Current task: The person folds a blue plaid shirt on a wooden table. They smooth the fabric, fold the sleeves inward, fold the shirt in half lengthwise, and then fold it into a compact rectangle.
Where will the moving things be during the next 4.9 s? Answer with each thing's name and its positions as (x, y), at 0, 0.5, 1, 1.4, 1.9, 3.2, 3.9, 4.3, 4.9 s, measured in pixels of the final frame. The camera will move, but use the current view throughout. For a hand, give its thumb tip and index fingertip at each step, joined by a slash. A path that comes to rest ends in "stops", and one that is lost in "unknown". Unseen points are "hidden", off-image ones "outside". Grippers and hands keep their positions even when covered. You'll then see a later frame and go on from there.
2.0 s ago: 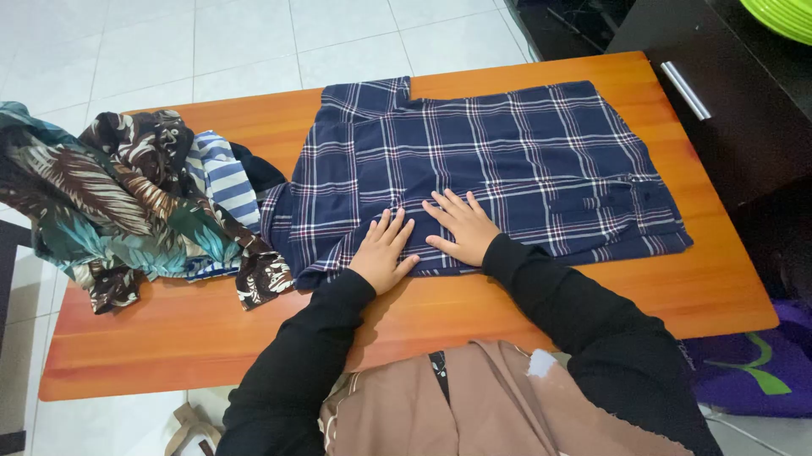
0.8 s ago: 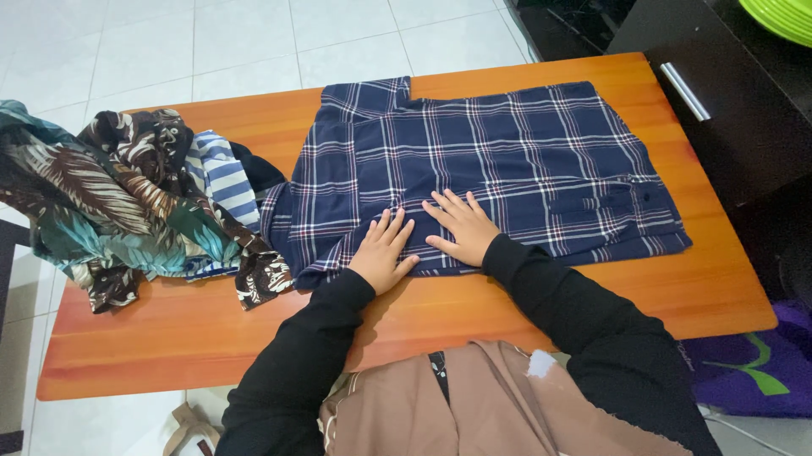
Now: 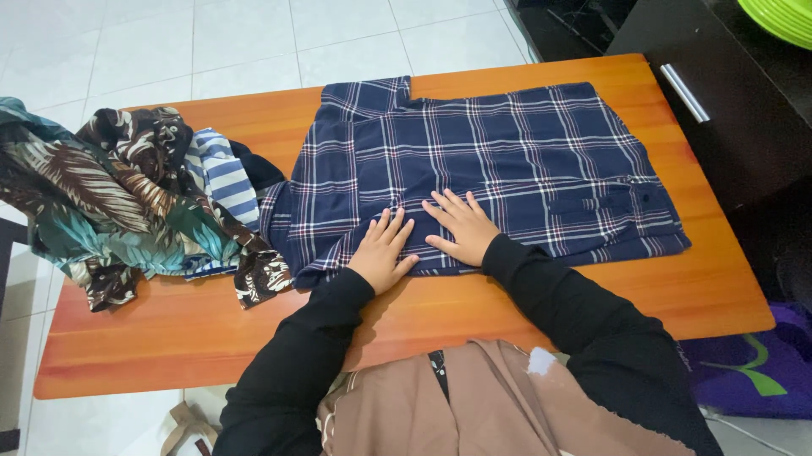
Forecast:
left hand: (416, 258)/(412, 221) (416, 258)/(412, 220) (415, 258)/(413, 221) (416, 259)/(412, 221) (419, 262)/(412, 221) (427, 269)/(412, 222) stops
right hand: (429, 239)/(422, 204) (428, 239)/(423, 204) (429, 240)/(423, 205) (487, 226)/(487, 193) (573, 206)/(591, 183) (601, 225)/(613, 204) (415, 238)/(423, 198) (438, 236)/(438, 198) (584, 195)/(615, 171)

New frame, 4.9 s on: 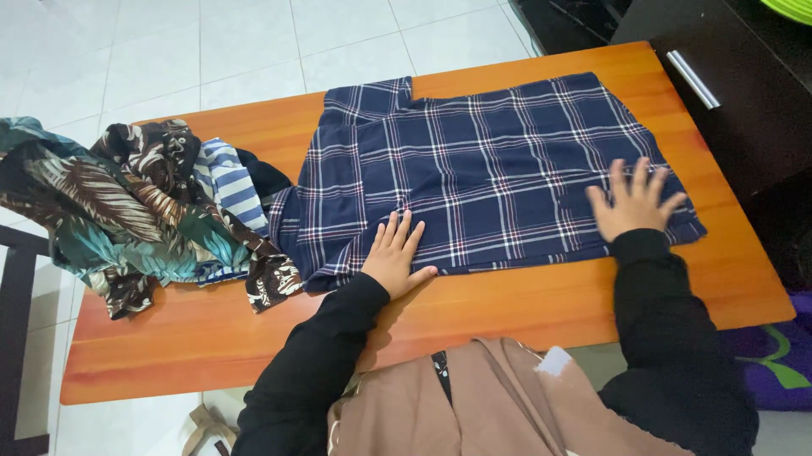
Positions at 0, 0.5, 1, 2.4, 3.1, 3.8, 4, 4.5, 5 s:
blue plaid shirt: (486, 176) (497, 196) (490, 212) (476, 221) (483, 236) (468, 252) (468, 252) (464, 243) (471, 241)
left hand: (435, 268)/(419, 223) (451, 299)/(442, 246) (454, 324)/(450, 270) (337, 132)/(335, 135) (328, 186)/(320, 184) (268, 187)/(270, 169) (305, 197)/(308, 186) (314, 208)/(321, 201) (316, 214)/(319, 203)
right hand: (591, 187)/(622, 161) (647, 232)/(684, 202) (644, 244)/(680, 209) (616, 116)/(621, 111) (677, 186)/(683, 175) (505, 136)/(503, 122) (419, 126)/(420, 110) (382, 106)/(386, 112) (440, 275)/(428, 260)

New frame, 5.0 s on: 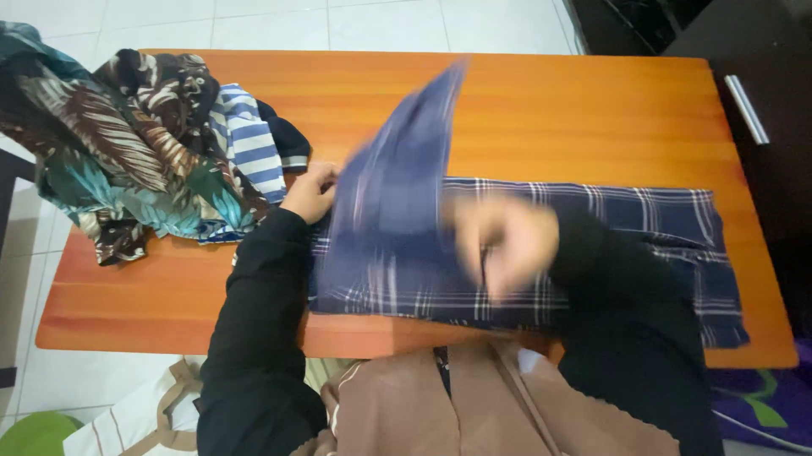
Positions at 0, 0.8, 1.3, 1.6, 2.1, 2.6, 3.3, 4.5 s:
left hand: (336, 190)/(341, 179) (297, 164)/(289, 149) (284, 166)/(280, 150) (333, 195)/(344, 187) (332, 201)/(347, 194) (338, 194)/(355, 189) (352, 210)/(369, 199) (355, 182)/(350, 184)
right hand: (494, 299)/(479, 277) (423, 410)/(369, 391) (358, 367)/(374, 399) (361, 405)/(346, 365) (364, 399)/(348, 399) (554, 246)/(582, 165) (677, 229)/(701, 228) (725, 195)/(734, 199)

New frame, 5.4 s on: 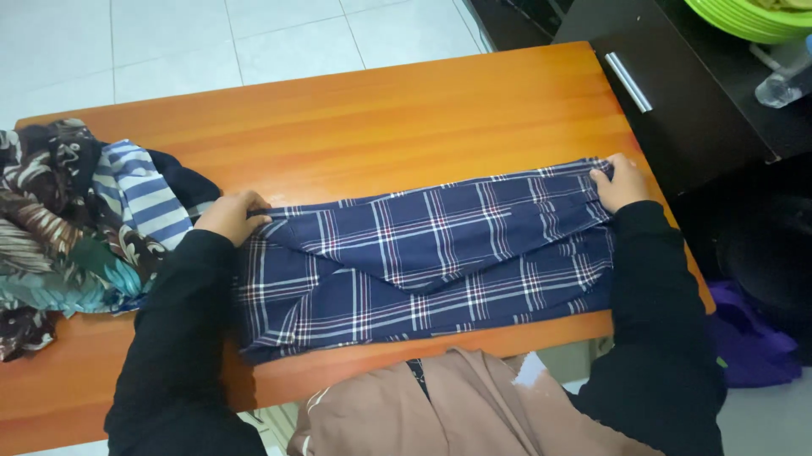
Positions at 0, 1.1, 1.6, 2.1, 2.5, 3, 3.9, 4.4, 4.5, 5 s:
blue plaid shirt: (434, 261) (445, 238) (446, 235) (445, 242) (444, 241) (453, 244) (440, 242) stops
left hand: (264, 220)/(261, 211) (408, 261)/(385, 217) (408, 258)/(387, 215) (409, 258)/(388, 214) (408, 259)/(387, 217) (373, 247)/(356, 217) (379, 244)/(370, 214) stops
right hand: (599, 173)/(608, 166) (390, 240)/(390, 204) (494, 192)/(518, 167) (470, 196)/(496, 160) (401, 235)/(388, 206) (397, 251)/(394, 211) (388, 247)/(382, 210) stops

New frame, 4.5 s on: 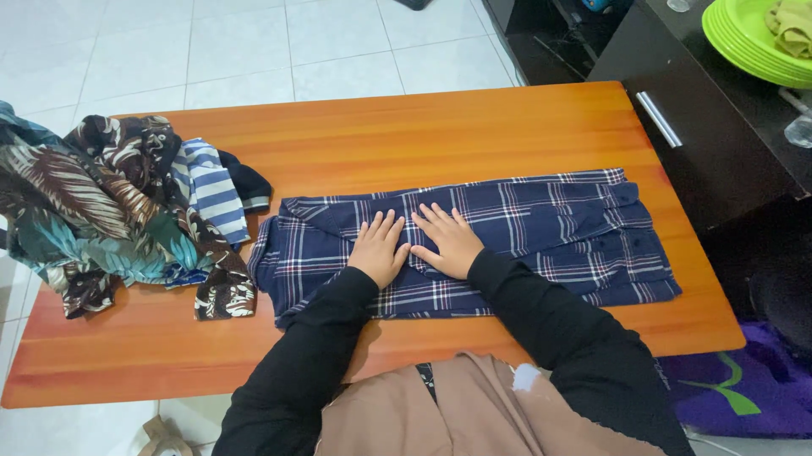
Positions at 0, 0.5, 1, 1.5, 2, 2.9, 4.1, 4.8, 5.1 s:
right hand: (414, 249)/(412, 214) (415, 249)/(412, 214) (430, 242)/(427, 213) (502, 198)/(529, 179) (432, 245)/(428, 212) (555, 200)/(589, 180) (424, 258)/(415, 224) stops

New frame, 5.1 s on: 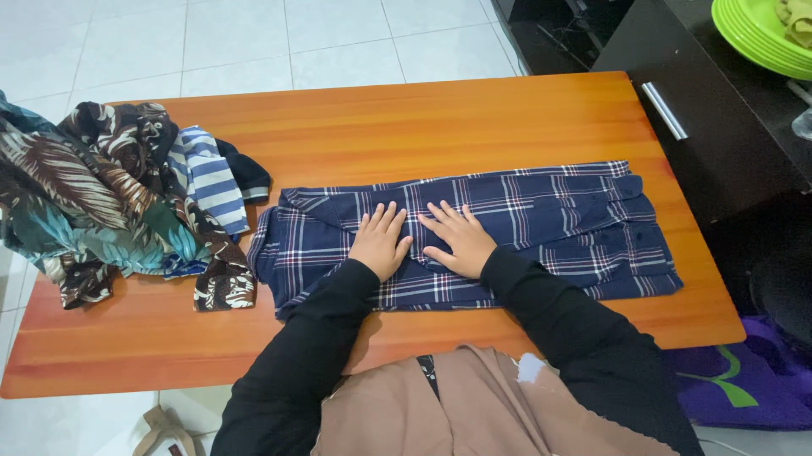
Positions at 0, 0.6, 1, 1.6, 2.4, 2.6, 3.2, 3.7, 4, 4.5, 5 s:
right hand: (427, 249)/(418, 217) (426, 250)/(419, 217) (427, 247)/(419, 217) (503, 192)/(517, 175) (471, 211)/(477, 186) (493, 199)/(507, 174) (455, 194)/(487, 157) (434, 229)/(440, 198) (508, 206)/(525, 183) (535, 168)/(564, 147) (414, 240)/(417, 204)

